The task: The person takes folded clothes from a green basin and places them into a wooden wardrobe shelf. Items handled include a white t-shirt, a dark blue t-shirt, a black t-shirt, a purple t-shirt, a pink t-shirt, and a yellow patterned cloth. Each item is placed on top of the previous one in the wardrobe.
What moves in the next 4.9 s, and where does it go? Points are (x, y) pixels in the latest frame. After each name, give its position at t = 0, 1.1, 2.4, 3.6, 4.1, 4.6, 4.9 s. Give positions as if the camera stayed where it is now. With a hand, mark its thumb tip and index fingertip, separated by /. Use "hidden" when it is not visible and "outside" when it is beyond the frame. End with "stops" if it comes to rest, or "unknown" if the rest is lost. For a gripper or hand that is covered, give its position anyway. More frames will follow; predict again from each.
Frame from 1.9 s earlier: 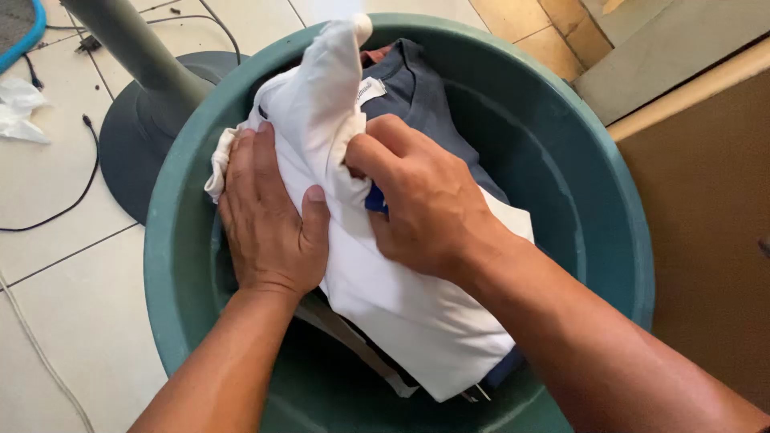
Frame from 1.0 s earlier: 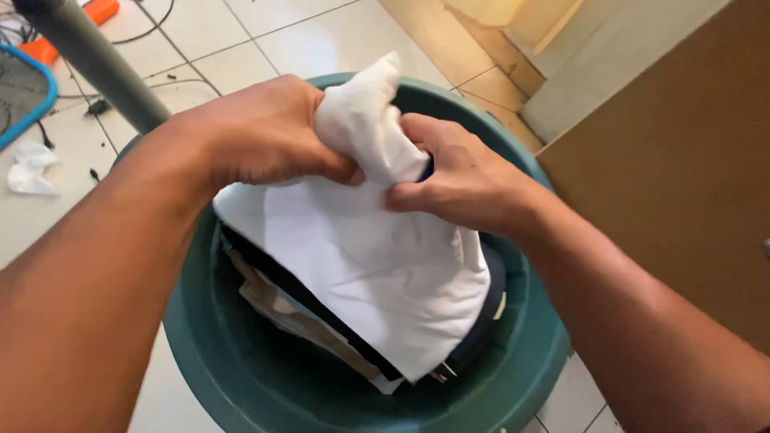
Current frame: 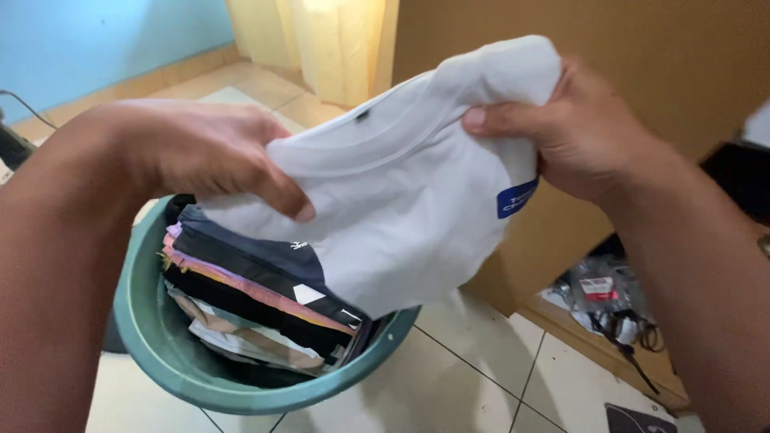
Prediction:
white t-shirt with blue logo patch: (397, 192) hidden outside outside outside outside outside
left hand: (288, 221)/(297, 204) outside/(706, 61) outside outside/(760, 134) outside outside/(714, 113) outside/(720, 88)
right hand: (473, 128)/(463, 96) outside outside outside outside outside outside

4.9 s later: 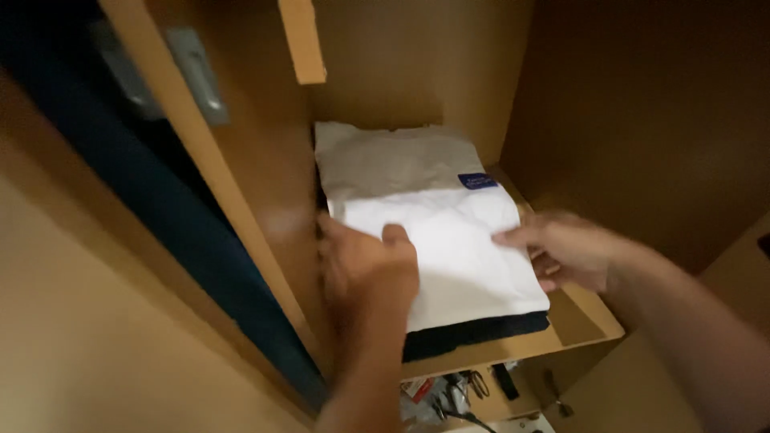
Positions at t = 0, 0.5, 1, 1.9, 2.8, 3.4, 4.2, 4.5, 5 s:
white t-shirt with blue logo patch: (421, 216) (424, 218) (407, 181) stops
left hand: (389, 232)/(323, 218) (382, 294)/(348, 246) (405, 375)/(367, 306) unknown
right hand: (504, 232)/(508, 241) (531, 274)/(519, 262) (529, 294)/(544, 259) unknown

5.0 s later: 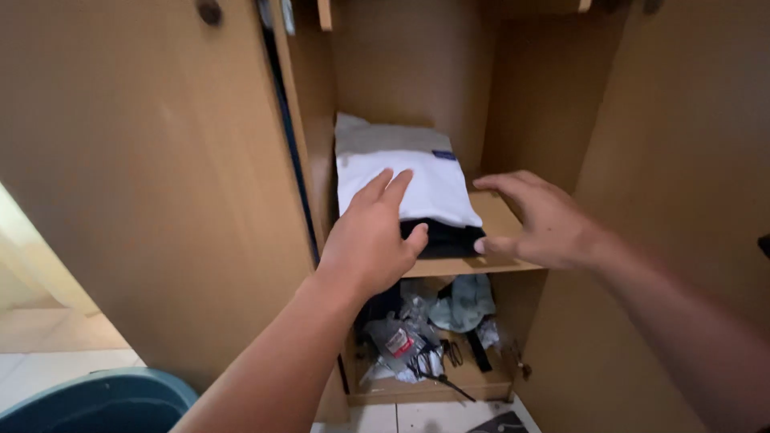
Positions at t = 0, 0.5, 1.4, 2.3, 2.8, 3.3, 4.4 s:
white t-shirt with blue logo patch: (402, 171) (402, 171) (395, 162) (395, 176) (396, 173) (395, 183) (394, 192)
left hand: (418, 230)/(403, 173) (403, 247)/(410, 190) (394, 190)/(393, 175) (387, 254)/(404, 184) (360, 245)/(394, 186) (378, 209)/(368, 204) (195, 168)/(213, 124)
right hand: (486, 249)/(478, 186) (441, 252)/(436, 199) (441, 196)/(444, 191) (446, 206)/(438, 202) (455, 214)/(446, 204) (468, 211)/(462, 199) (413, 180)/(420, 159)

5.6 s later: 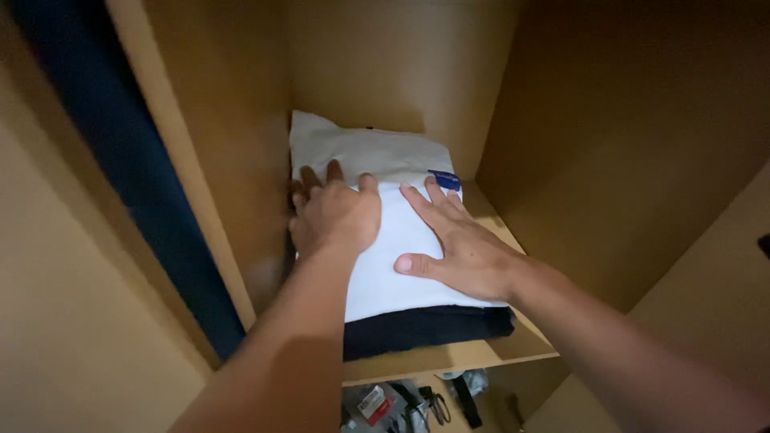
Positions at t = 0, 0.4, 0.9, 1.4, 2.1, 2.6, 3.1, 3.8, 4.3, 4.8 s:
left hand: (365, 172)/(338, 178) (361, 186)/(326, 177) (368, 281)/(319, 253) outside/(272, 371) unknown
right hand: (398, 266)/(407, 189) (433, 246)/(437, 201) (478, 277)/(473, 261) (549, 358)/(543, 262) unknown

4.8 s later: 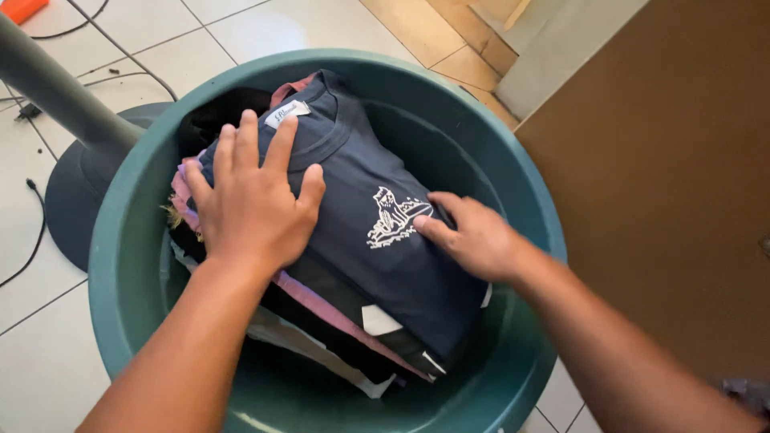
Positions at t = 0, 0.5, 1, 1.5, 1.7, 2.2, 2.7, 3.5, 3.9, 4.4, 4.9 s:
dark blue t-shirt with surfing cat print: (361, 216) (355, 219) (393, 207) (713, 216) outside outside hidden hidden hidden hidden hidden
left hand: (317, 173)/(288, 121) (306, 175)/(275, 123) (403, 172)/(443, 60) (461, 186)/(467, 190) (555, 242)/(556, 243) unknown
right hand: (423, 224)/(432, 200) (454, 232)/(482, 232) (484, 187)/(465, 176) unknown

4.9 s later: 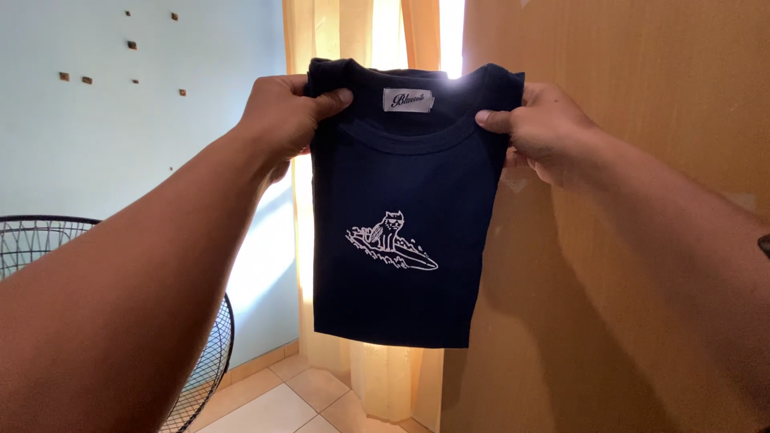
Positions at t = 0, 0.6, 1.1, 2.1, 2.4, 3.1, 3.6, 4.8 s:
dark blue t-shirt with surfing cat print: (403, 210) (648, 358) outside outside outside outside outside outside
left hand: (344, 97)/(344, 93) (550, 191)/(564, 167) outside outside outside outside outside outside
right hand: (487, 115)/(485, 116) outside outside outside outside outside outside outside

